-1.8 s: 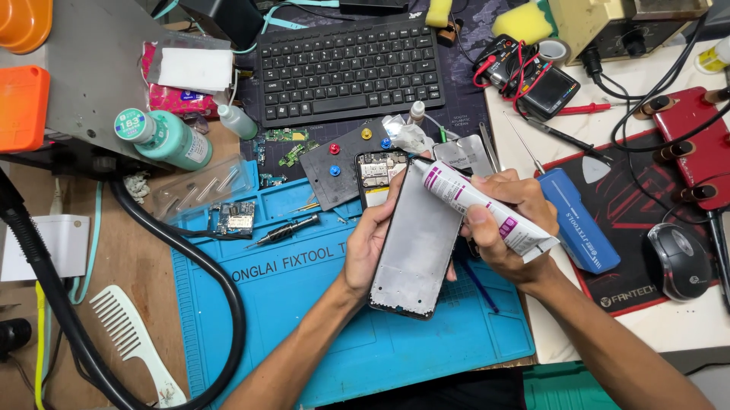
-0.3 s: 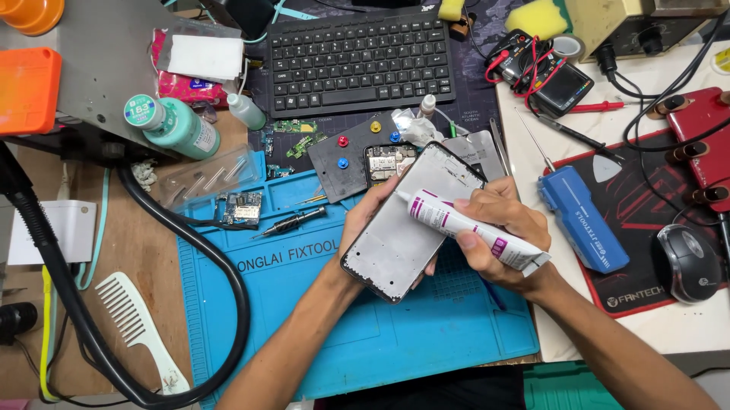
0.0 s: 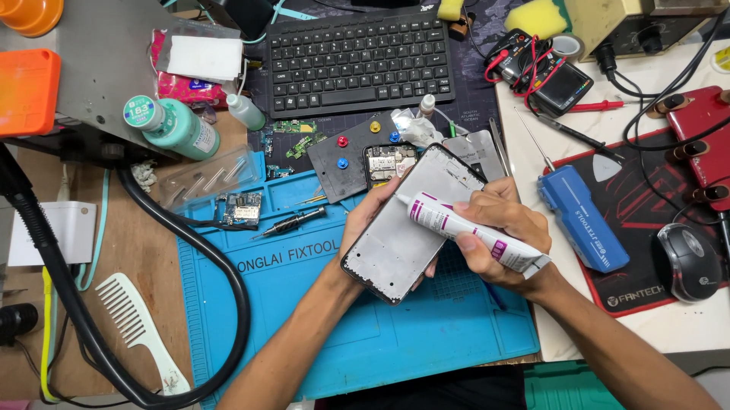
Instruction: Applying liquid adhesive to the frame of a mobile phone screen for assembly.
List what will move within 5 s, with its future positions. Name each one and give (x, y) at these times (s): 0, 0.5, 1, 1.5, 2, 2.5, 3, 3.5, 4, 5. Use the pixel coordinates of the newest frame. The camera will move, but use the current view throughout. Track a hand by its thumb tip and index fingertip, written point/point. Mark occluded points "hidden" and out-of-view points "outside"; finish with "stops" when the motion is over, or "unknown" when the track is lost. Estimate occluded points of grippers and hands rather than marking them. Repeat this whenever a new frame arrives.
white and purple adhesive tube: (473, 233) (478, 230) (478, 233) (479, 232) (484, 229) (485, 229) (486, 228) (493, 225) (494, 225) (513, 210)
left hand: (401, 183)/(443, 207) (400, 187)/(444, 207) (401, 188)/(445, 211) (401, 185)/(447, 213) (401, 186)/(447, 210) (404, 188)/(447, 210) (407, 185)/(451, 211) (403, 190)/(448, 210) (403, 191)/(448, 210) (408, 175)/(459, 212)
right hand: (462, 234)/(461, 210) (464, 232)/(463, 208) (465, 233)/(465, 211) (467, 232)/(467, 212) (472, 228)/(472, 208) (473, 227)/(472, 207) (476, 227)/(475, 206) (481, 223)/(479, 201) (480, 224)/(479, 202) (505, 201)/(509, 181)

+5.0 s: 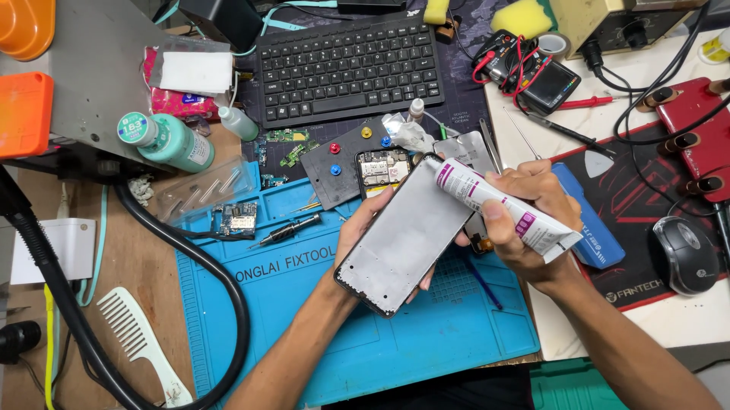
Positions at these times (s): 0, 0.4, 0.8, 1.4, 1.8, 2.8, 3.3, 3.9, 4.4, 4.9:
white and purple adhesive tube: (502, 210) (503, 209) (501, 211) (500, 212) (498, 215) (499, 215) (498, 215) (497, 217) (495, 221) (492, 225)
left hand: (396, 180)/(448, 214) (393, 184)/(446, 216) (393, 191)/(442, 218) (394, 182)/(447, 215) (394, 189)/(445, 213) stops
right hand: (493, 201)/(497, 181) (492, 199)/(496, 182) (490, 204)/(495, 186) (491, 205)/(496, 187) (486, 207)/(490, 186) (489, 210)/(489, 187) (487, 212)/(486, 190) (490, 212)/(490, 190) (482, 215)/(484, 195) (481, 219)/(481, 199)

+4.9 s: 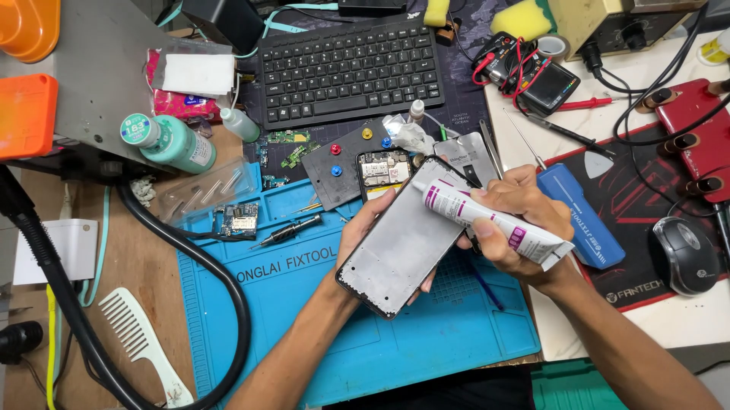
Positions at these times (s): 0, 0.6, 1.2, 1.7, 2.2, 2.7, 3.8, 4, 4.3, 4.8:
phone screen frame with grey backing: (405, 237) (405, 237) (406, 236) (406, 236) (407, 235) (403, 210) (437, 187) stops
white and purple adhesive tube: (492, 224) (491, 224) (486, 228) (485, 229) (487, 229) (514, 207) (454, 256) stops
left hand: (394, 194)/(447, 207) (392, 195)/(444, 209) (396, 200)/(440, 209) (397, 199)/(442, 213) (396, 196)/(442, 213) (383, 175)/(433, 188) (414, 148)/(445, 137) stops
right hand: (481, 219)/(481, 199) (481, 220)/(481, 198) (473, 225)/(475, 207) (471, 227)/(470, 206) (475, 226)/(475, 204) (510, 207)/(507, 174) (443, 261)/(443, 235) (441, 259)/(437, 235) stops

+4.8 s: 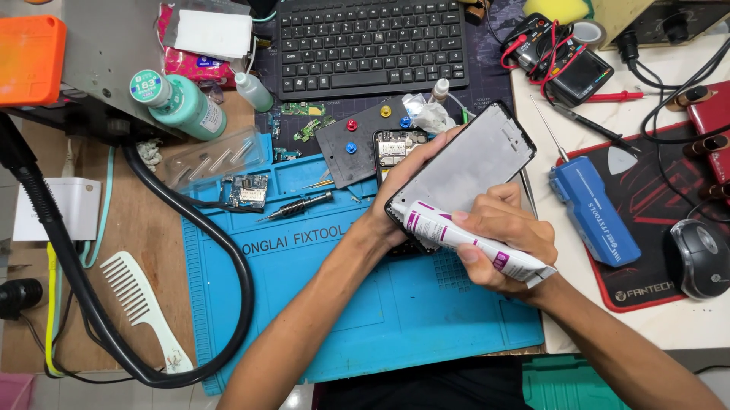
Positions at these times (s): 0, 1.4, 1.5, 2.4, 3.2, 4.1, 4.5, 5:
white and purple adhesive tube: (473, 243) (478, 239) (475, 243) (477, 239) (481, 238) (483, 236) stops
right hand: (461, 242)/(454, 217) (466, 238)/(462, 215) (461, 241)/(457, 218) (464, 239)/(461, 216) (468, 237)/(466, 216) (470, 236)/(472, 214) stops

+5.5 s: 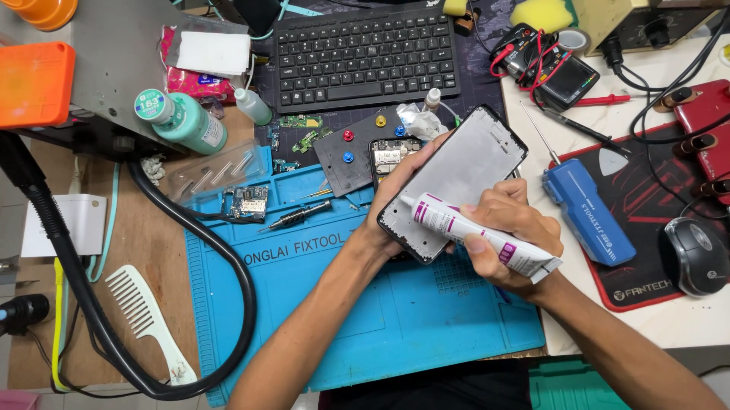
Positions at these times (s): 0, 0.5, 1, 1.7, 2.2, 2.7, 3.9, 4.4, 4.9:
white and purple adhesive tube: (480, 235) (485, 231) (481, 234) (486, 230) (488, 228) stops
right hand: (468, 235)/(471, 212) (473, 228)/(474, 205) (470, 234)/(472, 211) (476, 227)/(477, 204) (477, 225)/(479, 203) (478, 224)/(482, 201) stops

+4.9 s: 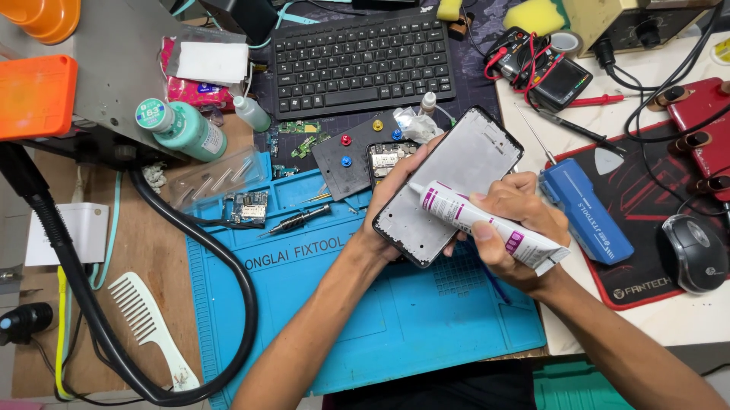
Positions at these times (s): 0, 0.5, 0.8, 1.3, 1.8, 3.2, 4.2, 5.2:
white and purple adhesive tube: (488, 225) (490, 224) (507, 211) (528, 197) (516, 206) (515, 209) (506, 214) (509, 213)
right hand: (478, 224)/(480, 206) (479, 224)/(481, 201) (496, 206)/(501, 187) (520, 188)/(528, 172) (506, 199)/(512, 175) (507, 202)/(511, 179) (494, 208)/(498, 189) (496, 208)/(500, 187)

